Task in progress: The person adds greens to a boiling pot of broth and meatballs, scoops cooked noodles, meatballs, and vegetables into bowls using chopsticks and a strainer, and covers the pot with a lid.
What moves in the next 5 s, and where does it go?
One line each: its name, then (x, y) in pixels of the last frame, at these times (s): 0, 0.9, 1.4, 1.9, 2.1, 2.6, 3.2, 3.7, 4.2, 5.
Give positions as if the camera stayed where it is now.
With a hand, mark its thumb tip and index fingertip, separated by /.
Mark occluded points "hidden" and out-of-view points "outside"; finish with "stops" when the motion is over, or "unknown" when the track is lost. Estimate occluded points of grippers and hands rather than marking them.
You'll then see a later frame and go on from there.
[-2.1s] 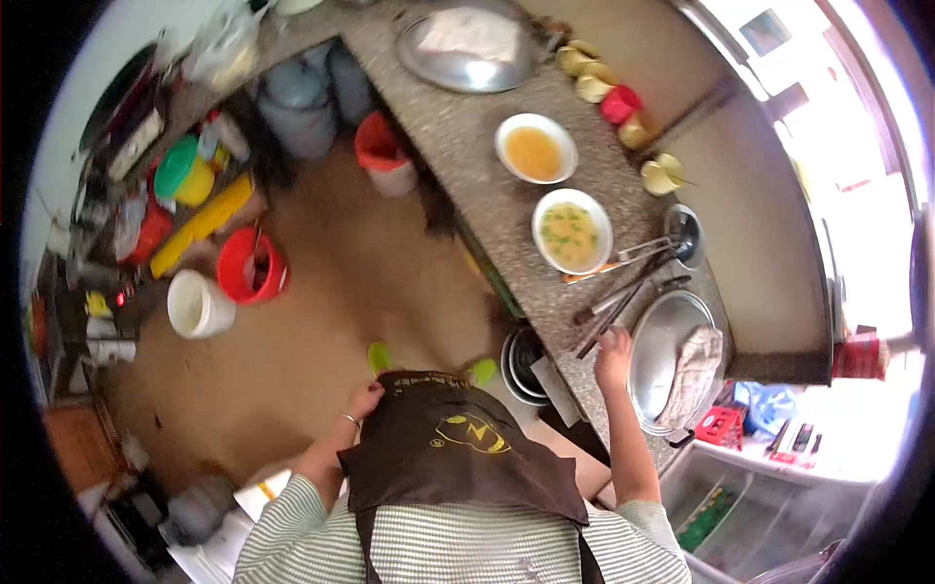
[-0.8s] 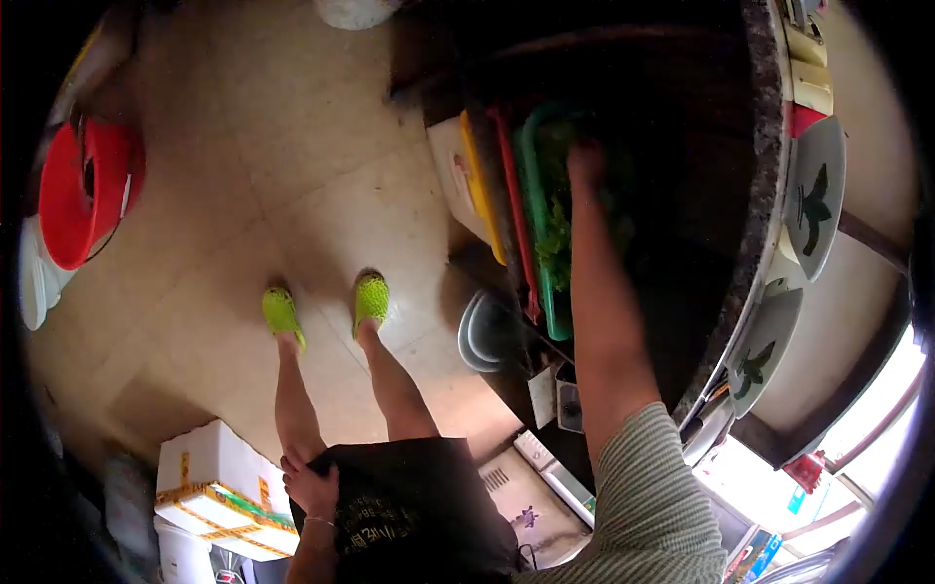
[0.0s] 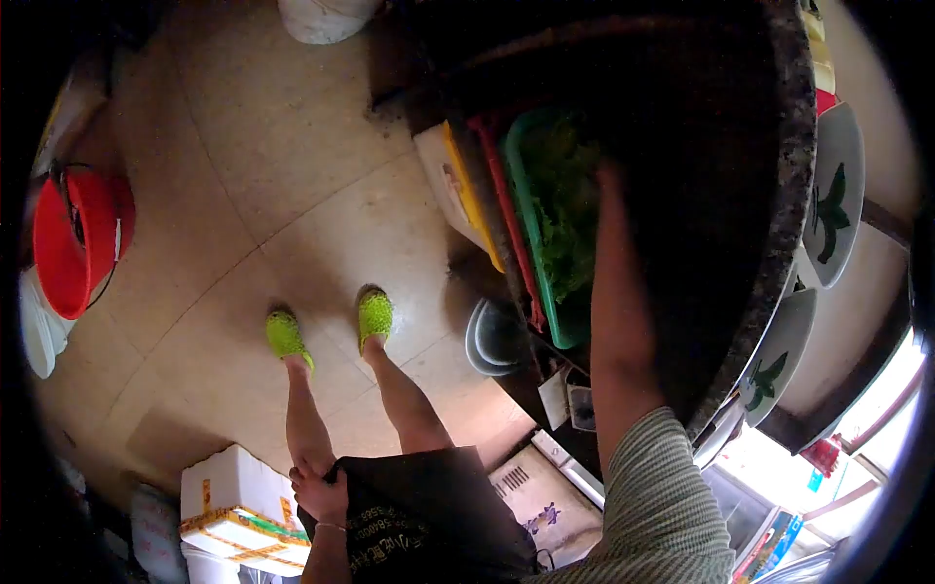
bunch of green lettuce leaves: hidden hidden hidden (581, 205) (557, 196) (565, 175) (625, 262) (619, 258) (618, 296) (595, 352)
right hand: (602, 145)/(599, 138) (626, 164)/(613, 155) (590, 140)/(573, 135) (624, 157)/(601, 148) (589, 122)/(572, 119) (577, 120)/(561, 119) (665, 228)/(647, 214) (650, 220)/(632, 212) (655, 257)/(638, 249) (643, 334)/(624, 333)

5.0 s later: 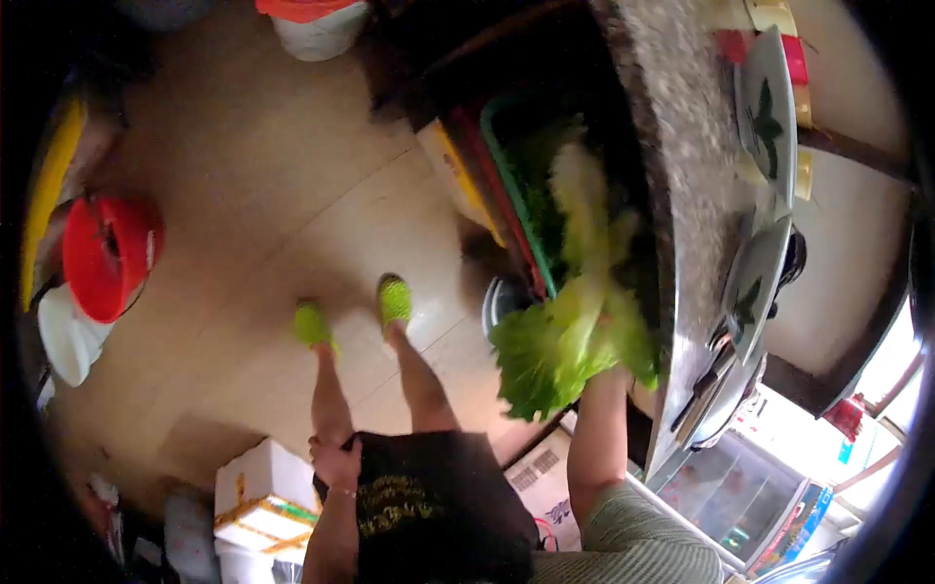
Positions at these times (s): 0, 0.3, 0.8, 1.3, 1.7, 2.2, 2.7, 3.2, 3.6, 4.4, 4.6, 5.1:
bunch of green lettuce leaves: (579, 299) (535, 456) (678, 481) (670, 512) (681, 477) (689, 383) (680, 431) (705, 414) (708, 440) (721, 398) (722, 402) (748, 415)
round steel pot lid: hidden (725, 381) (725, 381) (725, 388) (784, 386) (878, 240) hidden hidden hidden hidden hidden hidden
white cloth with pink stripes: hidden (746, 392) (746, 392) (738, 405) (796, 400) (900, 269) hidden hidden hidden hidden hidden hidden
left hand: (358, 443)/(321, 429) (325, 484)/(311, 474) (597, 484)/(592, 476) (750, 417)/(760, 399) (811, 413)/(821, 395) unknown
right hand: (623, 280)/(603, 278) (607, 481)/(581, 479) (747, 494)/(747, 495) (720, 525)/(723, 516) (737, 486)/(740, 485) (767, 411)/(758, 402) (758, 428)/(758, 429) (776, 437)/(774, 424) (781, 440)/(777, 437) (782, 440)/(778, 433) (783, 442)/(778, 438) (803, 459)/(800, 456)

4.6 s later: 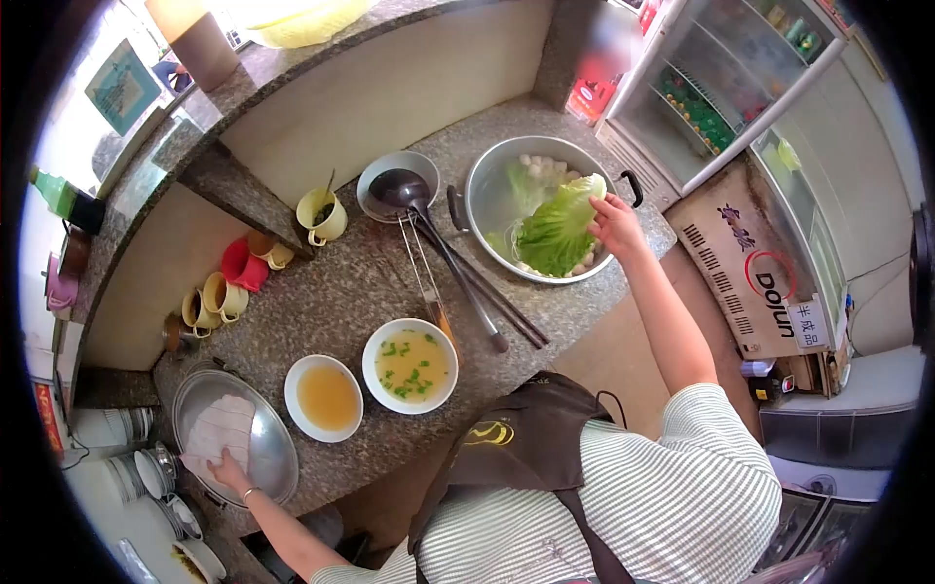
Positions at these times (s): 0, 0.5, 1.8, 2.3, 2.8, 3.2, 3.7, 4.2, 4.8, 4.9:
bunch of green lettuce leaves: (560, 229) (563, 229) (551, 195) (551, 195) (551, 195) (551, 195) hidden hidden hidden hidden
round steel pot lid: (237, 438) (236, 441) (236, 441) (236, 441) (236, 441) (236, 441) (236, 441) (236, 442) (248, 468) (257, 479)
white cloth with pink stripes: (219, 437) (221, 441) (221, 441) (221, 441) (221, 441) (221, 441) (220, 438) (221, 436) (226, 476) (237, 493)
wire strainer with orange handle: (419, 263) (419, 263) (419, 263) (419, 263) (421, 259) (437, 266) (583, 245) (594, 276) (562, 244) (579, 244)
left hand: (222, 448)/(206, 460) (579, 258)/(561, 224) (545, 217)/(527, 211) (453, 417)/(452, 412) (338, 499)/(339, 495) (242, 466)/(235, 462) (225, 446)/(201, 446) (215, 450)/(199, 450) (217, 493)/(198, 489) (228, 512)/(206, 505)
right hand: (593, 198)/(593, 194) (604, 212)/(603, 207) (647, 211)/(648, 192) (524, 313)/(512, 294) (439, 305)/(442, 290) (480, 324)/(485, 303) (581, 271)/(592, 262) (597, 308)/(604, 300) (582, 279)/(586, 261) (599, 273)/(604, 256)

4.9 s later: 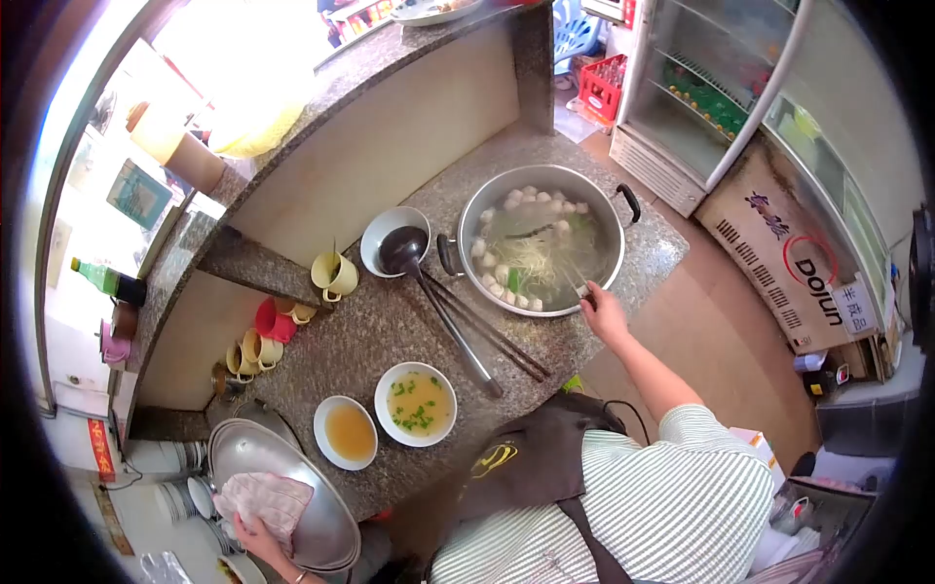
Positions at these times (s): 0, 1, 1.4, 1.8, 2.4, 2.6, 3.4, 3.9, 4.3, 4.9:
round steel pot lid: (283, 496) (476, 298) (548, 241) (546, 239) stops
white cloth with pink stripes: (264, 507) (476, 286) (561, 229) (556, 222) (541, 219) stops
wire strainer with orange handle: (567, 274) (482, 292) (450, 298) stops
left hand: (253, 519)/(236, 513) (471, 279)/(461, 247) (575, 216)/(568, 195) (559, 232)/(550, 199) (516, 469)/(515, 468) (513, 457)/(511, 456) (512, 408)/(509, 406) (512, 410)/(509, 409) (521, 424)/(517, 422) (544, 451)/(539, 447)
right hand: (584, 304)/(590, 285) (561, 341)/(553, 335) (699, 387)/(698, 386) (703, 420)/(701, 423) (531, 222)/(528, 209) (534, 215)/(535, 212) (542, 214)/(538, 200) (547, 206)/(544, 199) (541, 215)/(539, 203) (539, 210)/(538, 208)

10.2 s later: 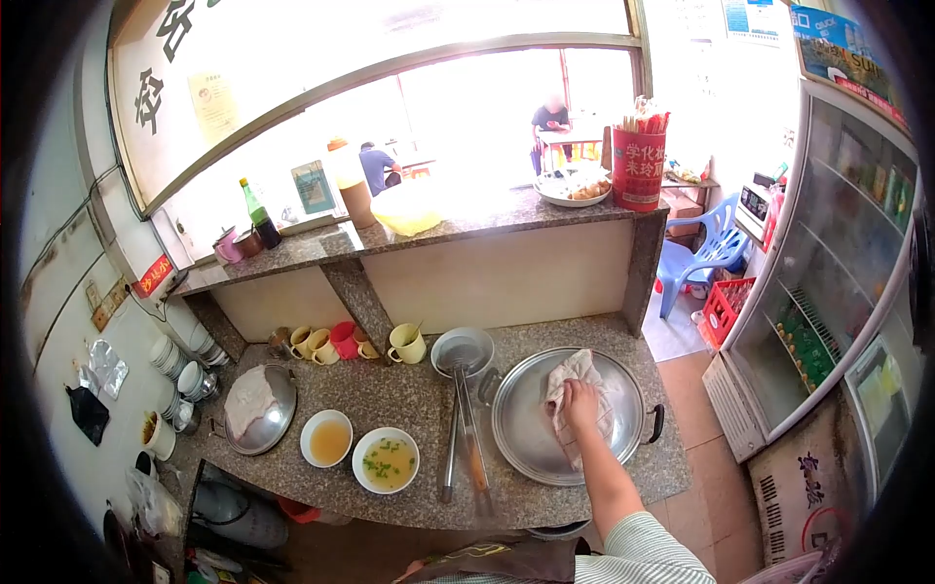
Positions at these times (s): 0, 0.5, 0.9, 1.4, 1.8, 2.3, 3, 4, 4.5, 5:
round steel pot lid: (568, 416) (568, 416) (568, 416) (568, 416) (568, 416) (568, 416) (568, 416) (567, 417) (539, 407) (311, 415)
white cloth with pink stripes: (577, 400) (577, 400) (577, 400) (577, 400) (577, 400) (577, 400) (577, 400) (585, 410) (558, 397) (303, 395)
pair of long dark chopsticks: (476, 460) (476, 460) (476, 460) (476, 460) (476, 460) (478, 456) (494, 503) (673, 429) (684, 412) (515, 374)
right hand: (569, 386)/(569, 383) (571, 387)/(569, 381) (566, 389)/(570, 384) (561, 394)/(573, 380) (558, 393)/(562, 379) (471, 506)/(490, 504) (498, 569)/(505, 572) (718, 488)/(711, 478) (724, 481)/(714, 478) (567, 425)/(548, 430)

